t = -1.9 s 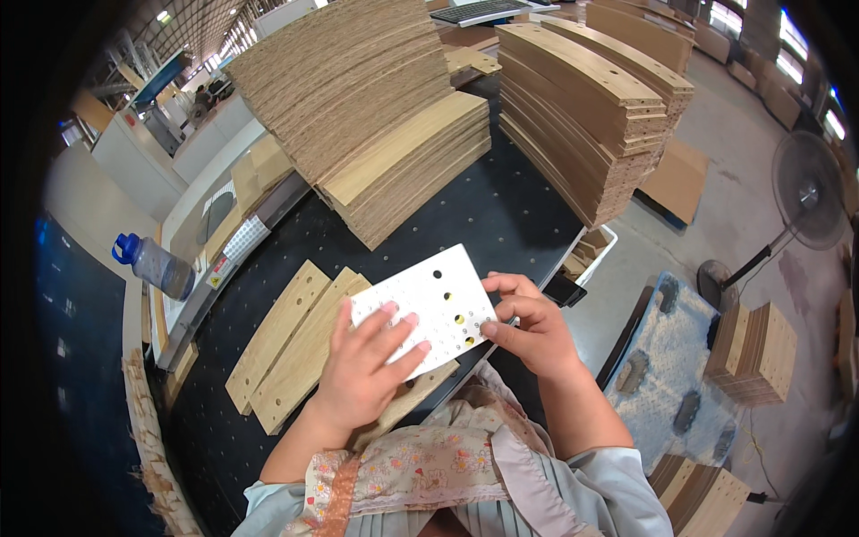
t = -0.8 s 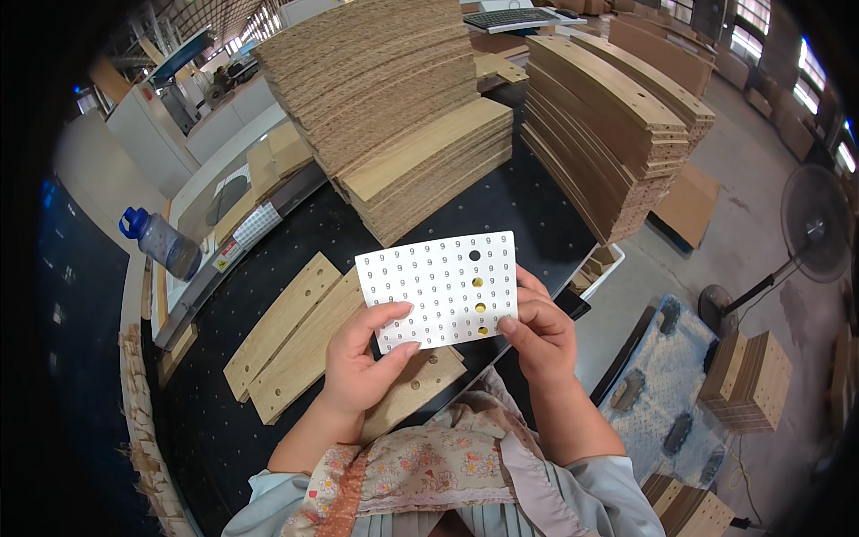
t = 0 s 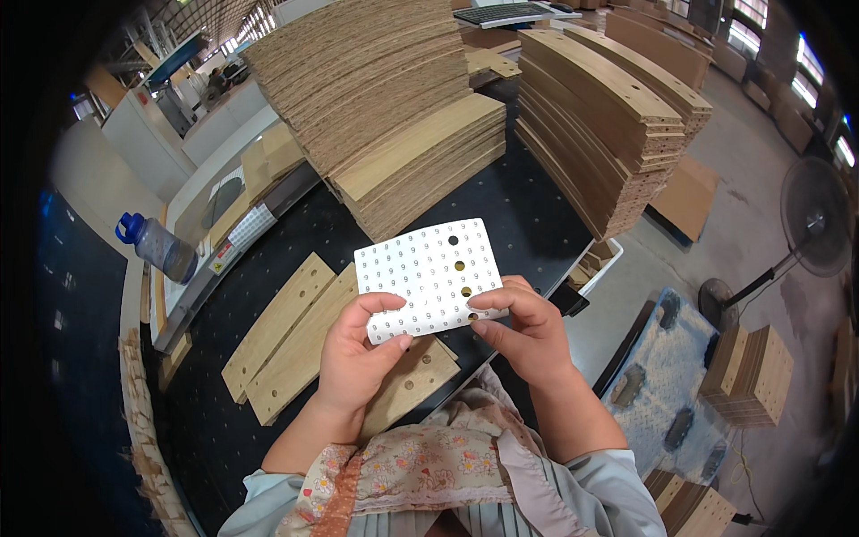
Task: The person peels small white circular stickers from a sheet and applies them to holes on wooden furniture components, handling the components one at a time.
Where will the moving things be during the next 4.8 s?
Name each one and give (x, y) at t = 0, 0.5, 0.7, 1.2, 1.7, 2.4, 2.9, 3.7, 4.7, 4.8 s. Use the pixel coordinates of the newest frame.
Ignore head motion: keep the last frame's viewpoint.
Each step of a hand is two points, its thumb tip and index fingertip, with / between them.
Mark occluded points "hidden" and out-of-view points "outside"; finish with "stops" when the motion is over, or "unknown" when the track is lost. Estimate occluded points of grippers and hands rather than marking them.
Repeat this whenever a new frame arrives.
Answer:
white sticker sheet with yellow backing: (428, 281) (424, 291) (418, 293) (425, 308) (423, 351) (418, 349) (420, 358) (405, 359) (466, 340) (469, 338)
left hand: (407, 339)/(401, 301) (395, 345)/(403, 322) (392, 346)/(400, 325) (380, 337)/(379, 321) (390, 350)/(379, 346) (392, 355)/(388, 323) (403, 358)/(401, 351) (376, 344)/(374, 336) (421, 324)/(427, 317) (424, 323)/(430, 316)
right hand: (477, 331)/(474, 305) (473, 331)/(477, 299) (473, 334)/(477, 307) (478, 337)/(478, 321) (460, 347)/(465, 340) (465, 344)/(471, 341) (446, 362)/(443, 345) (446, 351)/(443, 343) (513, 308)/(507, 300) (514, 309)/(509, 300)

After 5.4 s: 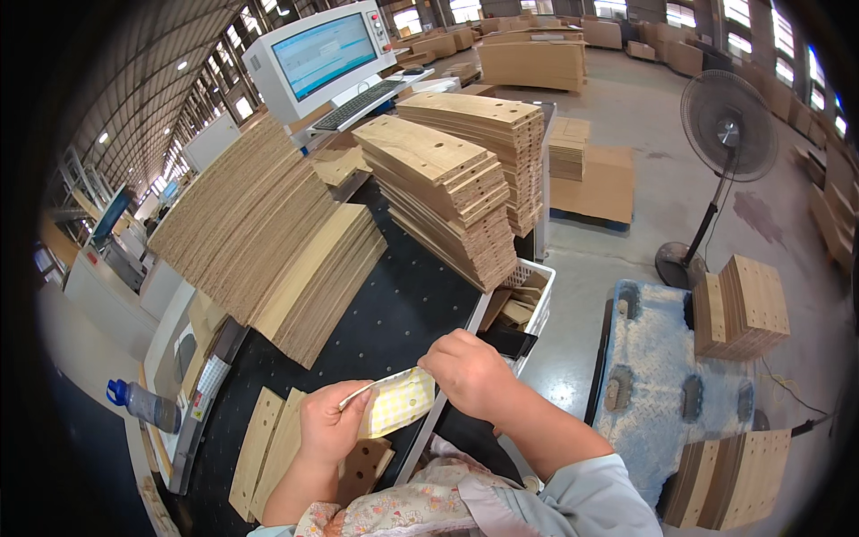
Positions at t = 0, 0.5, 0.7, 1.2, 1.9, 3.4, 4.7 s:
white sticker sheet with yellow backing: (393, 400) (420, 387) (416, 390) (401, 394) (392, 397) (496, 96) (500, 115)
left hand: (366, 392)/(370, 387) (393, 375)/(396, 371) unknown
right hand: (437, 374)/(427, 365) (456, 364)/(446, 347) (451, 366)/(439, 352) (439, 373)/(424, 358) (421, 376)/(413, 356) (530, 221)/(531, 223) (532, 166)/(538, 166)

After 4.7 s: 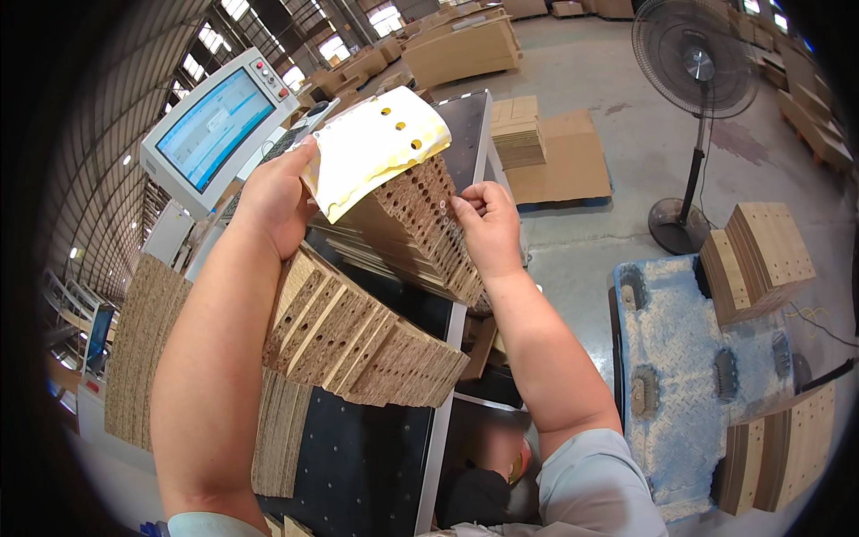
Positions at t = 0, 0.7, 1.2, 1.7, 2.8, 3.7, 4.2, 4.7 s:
white sticker sheet with yellow backing: (377, 150) (377, 149) (375, 152) (378, 150) (384, 151) (371, 178) (363, 180) (372, 179)
left hand: (307, 139)/(328, 149) (308, 138)/(326, 148) (308, 138)/(326, 149) (308, 140)/(325, 150) (313, 137)/(330, 149) (351, 143)/(368, 141) (348, 143)/(364, 142) (348, 145)/(364, 147)
right hand: (454, 203)/(462, 200) (443, 196)/(452, 186) (450, 192)/(466, 182) (437, 192)/(451, 179) (455, 173)/(465, 168) (374, 123)/(363, 124) (368, 136)/(364, 136) (371, 136)/(369, 129)

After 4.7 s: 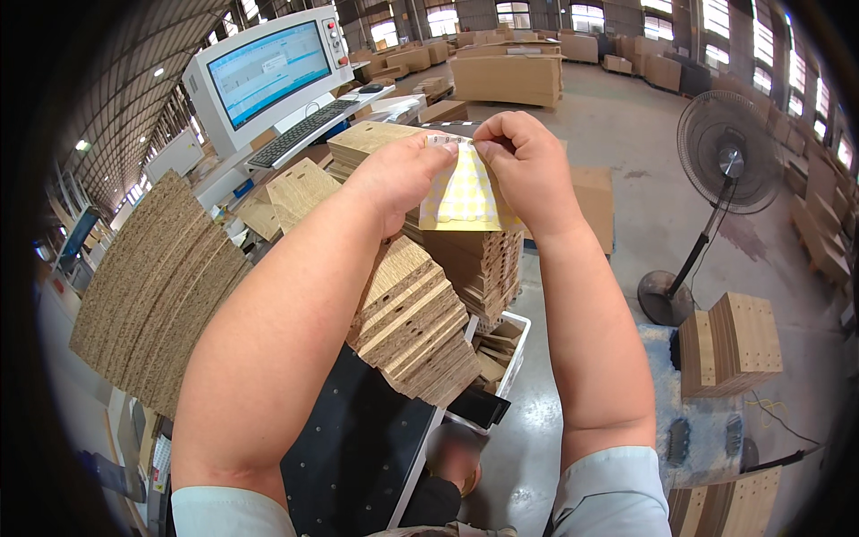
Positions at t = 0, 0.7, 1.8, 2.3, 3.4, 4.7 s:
white sticker sheet with yellow backing: (466, 185) (464, 140) (453, 138) (454, 138) (463, 146) (462, 143)
small white round stickers: hidden (541, 217) (501, 205) (517, 204) (507, 202) (510, 193)
left hand: (455, 147)/(462, 153) (412, 115)/(424, 128) (403, 110)/(418, 125) (406, 115)/(420, 127) (414, 119)/(421, 132) (413, 118)/(418, 129)
right hand: (481, 148)/(482, 141) (554, 197)/(553, 196) (500, 204)/(502, 206) (520, 200)/(527, 192) (505, 201)/(521, 196) (514, 198)/(522, 195)

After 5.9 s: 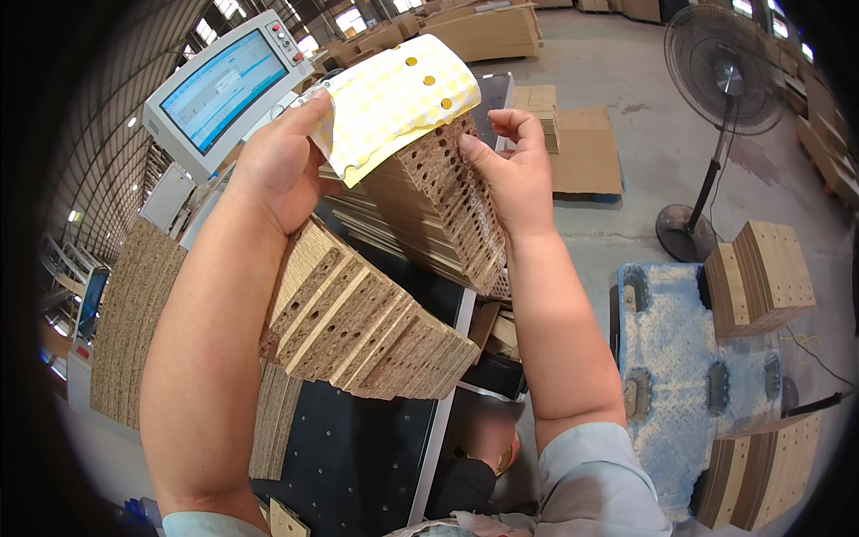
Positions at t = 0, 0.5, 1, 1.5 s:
right hand: (461, 143)/(488, 121) (482, 133)/(473, 123) (526, 143)/(508, 134) (466, 155)/(466, 129)

